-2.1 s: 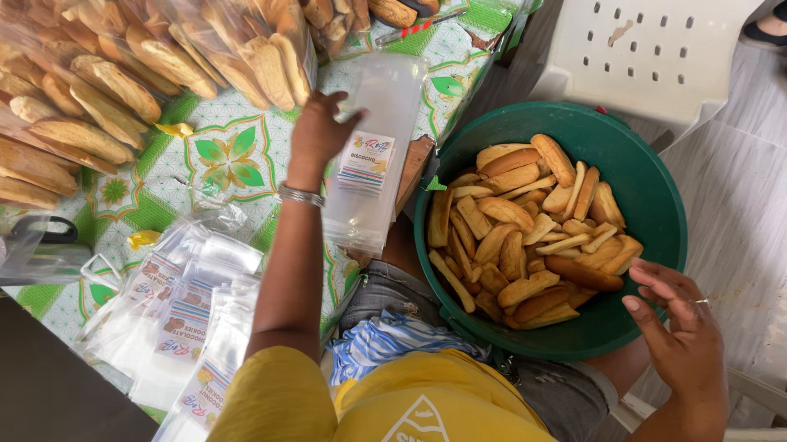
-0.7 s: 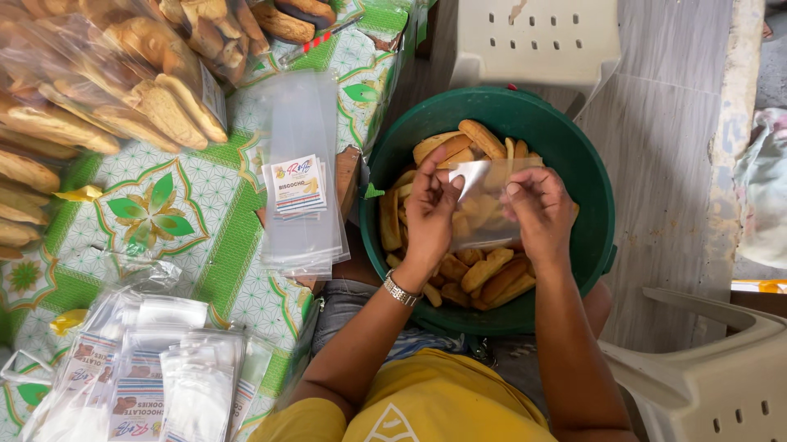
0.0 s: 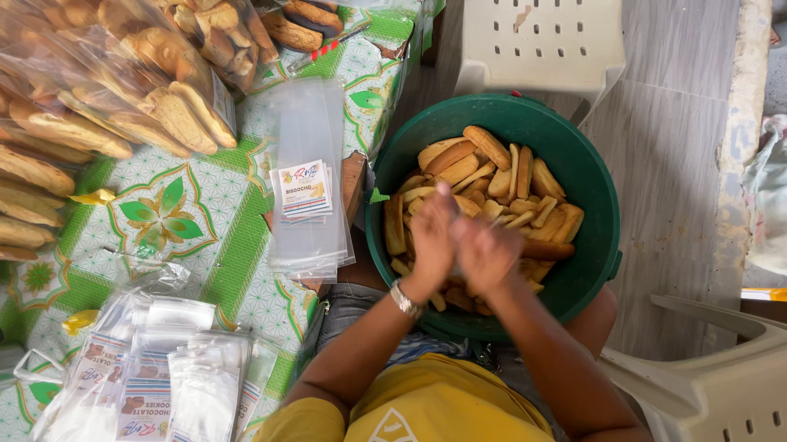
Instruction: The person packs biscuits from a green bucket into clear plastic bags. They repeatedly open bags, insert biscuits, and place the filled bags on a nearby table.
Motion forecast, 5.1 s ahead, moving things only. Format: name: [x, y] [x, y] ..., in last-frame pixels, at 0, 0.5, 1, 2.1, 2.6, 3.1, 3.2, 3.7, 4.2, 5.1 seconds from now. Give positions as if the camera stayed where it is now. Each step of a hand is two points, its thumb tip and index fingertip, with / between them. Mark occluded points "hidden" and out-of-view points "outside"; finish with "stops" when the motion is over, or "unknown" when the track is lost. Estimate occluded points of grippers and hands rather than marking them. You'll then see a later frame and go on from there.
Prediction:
clear plastic bag with Biscocho label: [486, 234] [481, 258] [477, 267] [470, 217] [469, 186] [479, 204] [520, 225] [550, 264] [544, 288] [525, 293]
left hand: [445, 187]/[449, 221] [457, 235]/[465, 237] [470, 251]/[475, 246] [422, 217]/[429, 197] [479, 249]/[495, 208] [514, 281]/[542, 247] [531, 313]/[566, 284] [466, 208]/[460, 180] [454, 198]/[463, 210] [448, 217]/[460, 199]
right hand: [461, 224]/[457, 227] [495, 221]/[498, 227] [490, 226]/[495, 226] [525, 225]/[521, 217] [493, 239]/[487, 228] [487, 213]/[481, 183] [503, 193]/[490, 169] [521, 208]/[486, 194] [467, 258]/[457, 235] [474, 269]/[461, 230]

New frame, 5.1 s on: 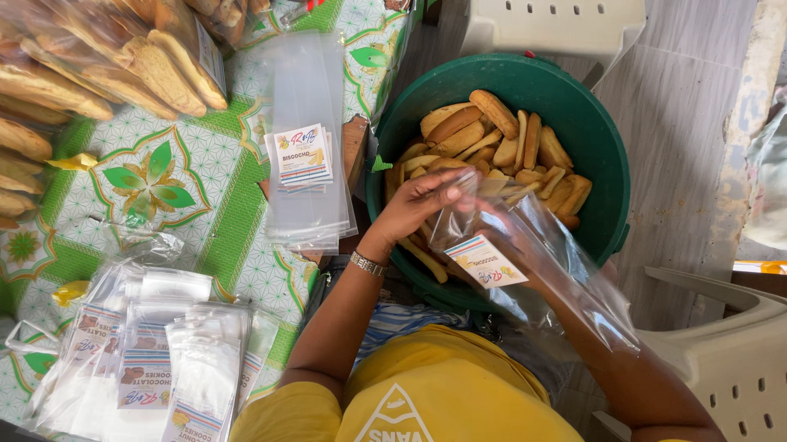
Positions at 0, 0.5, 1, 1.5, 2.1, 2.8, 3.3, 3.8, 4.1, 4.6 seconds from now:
clear plastic bag with Biscocho label: [531, 270] [520, 290] [559, 277] [487, 266] [442, 330] [422, 327] [416, 324] stops
bunch of golden biscuits: hidden hidden hidden hidden hidden hidden [471, 198] [478, 193] [474, 207] [458, 234]
left hand: [457, 191]/[470, 172] [455, 187]/[465, 196] [446, 250]/[457, 179] [396, 249]/[405, 199] [351, 287]/[394, 238] [324, 280]/[385, 239] [322, 276]/[381, 238] [327, 272]/[382, 236] stops
right hand: [482, 246]/[468, 205] [499, 235]/[457, 222] [511, 223]/[465, 229] [521, 264]/[466, 272] [459, 162]/[468, 147] [497, 160]/[515, 145] [486, 220]/[482, 178] [478, 208]/[496, 190] [485, 232]/[491, 205] [458, 259]/[471, 220]

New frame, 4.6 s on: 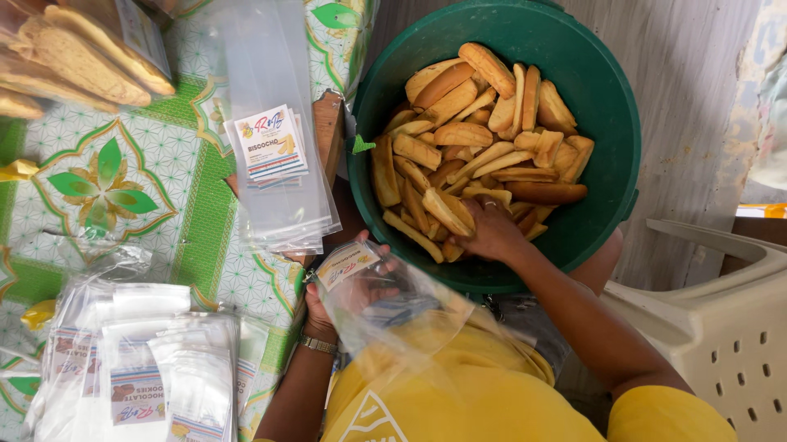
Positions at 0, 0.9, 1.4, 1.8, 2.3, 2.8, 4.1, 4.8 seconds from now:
clear plastic bag with Biscocho label: [406, 329] [436, 258] [440, 243] [442, 242] [438, 228] [438, 236] [393, 135] [332, 138]
bunch of golden biscuits: [450, 214] [484, 195] [600, 224] [576, 222] [572, 208] [561, 225] [347, 179] [303, 190]
left hand: [307, 284]/[366, 230] [321, 269]/[349, 219] [331, 264]/[350, 213] [323, 255]/[351, 215] [322, 243]/[376, 227] [314, 245]/[380, 233] [195, 205]/[258, 137] [151, 230]/[225, 152]
right hand: [452, 241]/[463, 197] [485, 214]/[482, 183] [643, 266]/[608, 193] [606, 260]/[565, 198] [625, 254]/[565, 223] [616, 260]/[560, 225] [531, 195]/[543, 178] [422, 174]/[423, 161]

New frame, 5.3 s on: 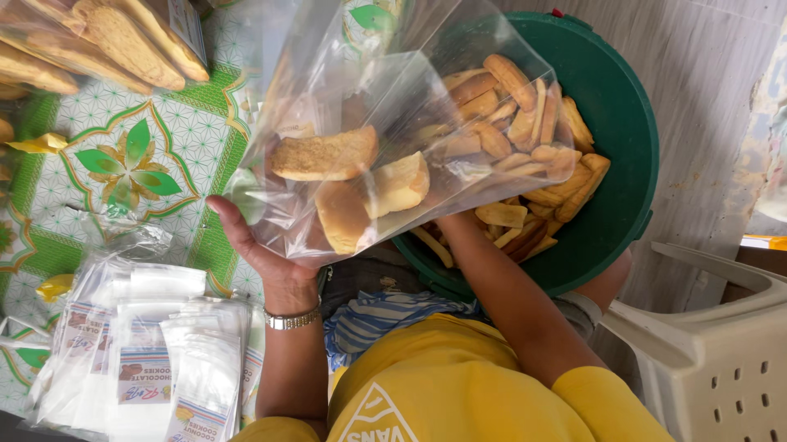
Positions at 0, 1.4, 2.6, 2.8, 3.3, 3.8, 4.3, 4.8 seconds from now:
clear plastic bag with Biscocho label: [400, 129] [477, 158] [531, 242] [538, 239] [556, 255] [482, 182] [504, 182] [498, 183]
bunch of golden biscuits: [350, 182] [425, 193] [469, 252] [469, 251] [481, 261] [412, 217] [427, 212] [429, 211]
bunch of golden and dark brown biscuits: hidden [702, 131] [504, 222] [515, 211] [510, 223] [448, 159] [464, 161] [454, 163]
small stack of long golden biscuits: hidden hidden hidden hidden hidden hidden [606, 179] [687, 180]
left hand: [205, 202]/[272, 141] [334, 166]/[366, 140] [401, 206]/[423, 158] [406, 249]/[409, 154] [397, 226]/[423, 156] [323, 191]/[387, 149] [338, 195]/[383, 144] [365, 256]/[337, 140]
right hand: [412, 153]/[411, 147] [710, 169]/[734, 104] [591, 288]/[553, 247] [576, 282]/[553, 208] [570, 269]/[548, 247] [570, 186]/[569, 167] [601, 183]/[621, 153] [712, 191]/[752, 162]

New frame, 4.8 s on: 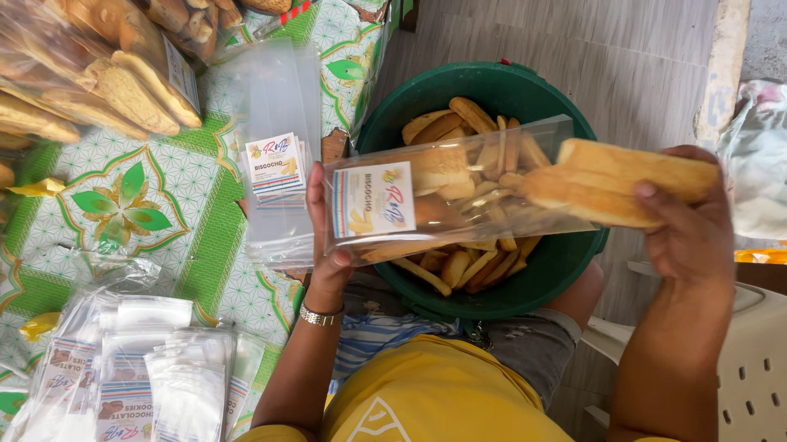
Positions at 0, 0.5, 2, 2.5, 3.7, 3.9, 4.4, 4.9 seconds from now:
clear plastic bag with Biscocho label: [457, 193] [472, 223] [497, 257] [488, 245] [490, 244] [484, 237] [487, 253] [487, 250]
bunch of golden biscuits: [400, 221] [418, 243] [434, 272] [423, 266] [446, 269] [441, 262] [441, 279] [443, 274]
small stack of long golden biscuits: [619, 184] [510, 232] [459, 234] [502, 226] [467, 220] [456, 216] [448, 230] [449, 226]
left hand: [342, 260]/[316, 165] [360, 264]/[349, 169] [363, 267]/[381, 180] [357, 303]/[350, 181] [377, 255]/[382, 173] [369, 236]/[379, 172] [373, 211]/[405, 192] [356, 216]/[404, 196]
right hand: [639, 191]/[666, 165] [539, 230]/[521, 210] [503, 252]/[505, 223] [595, 237]/[589, 228] [540, 214]/[534, 193] [512, 252]/[505, 219] [516, 254]/[514, 240] [523, 243]/[513, 224]

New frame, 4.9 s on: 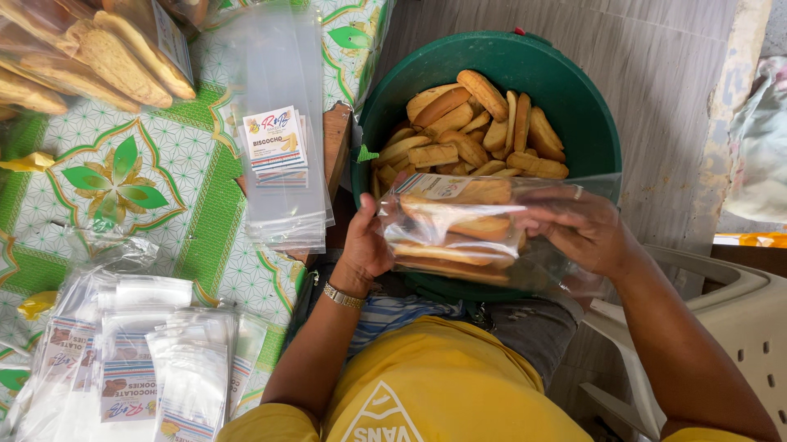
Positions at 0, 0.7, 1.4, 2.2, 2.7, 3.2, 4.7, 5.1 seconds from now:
clear plastic bag with Biscocho label: [494, 233] [501, 242] [457, 165] [456, 138] [457, 145] [464, 158] [504, 224] [509, 226]
bunch of golden biscuits: [449, 258] [444, 256] [422, 206] [405, 204] [406, 209] [413, 213] [444, 246] [450, 250]
small stack of long golden biscuits: [457, 209] [454, 213] [399, 163] [393, 157] [397, 160] [403, 168] [468, 231] [457, 221]
pale yellow biscuit: hidden hidden hidden hidden hidden hidden [483, 201] [470, 189]
left hand: [361, 197]/[410, 176] [386, 201]/[413, 171] [334, 172]/[368, 144] [318, 175]/[368, 150] [321, 177]/[371, 152] [330, 179]/[375, 156] [386, 215]/[400, 157] [396, 209]/[415, 164]
right hand: [534, 227]/[526, 208] [511, 263]/[503, 241] [627, 144]/[611, 151] [533, 192]/[537, 184] [528, 162]/[536, 156] [512, 190]/[514, 179] [536, 253]/[526, 212] [535, 227]/[522, 200]

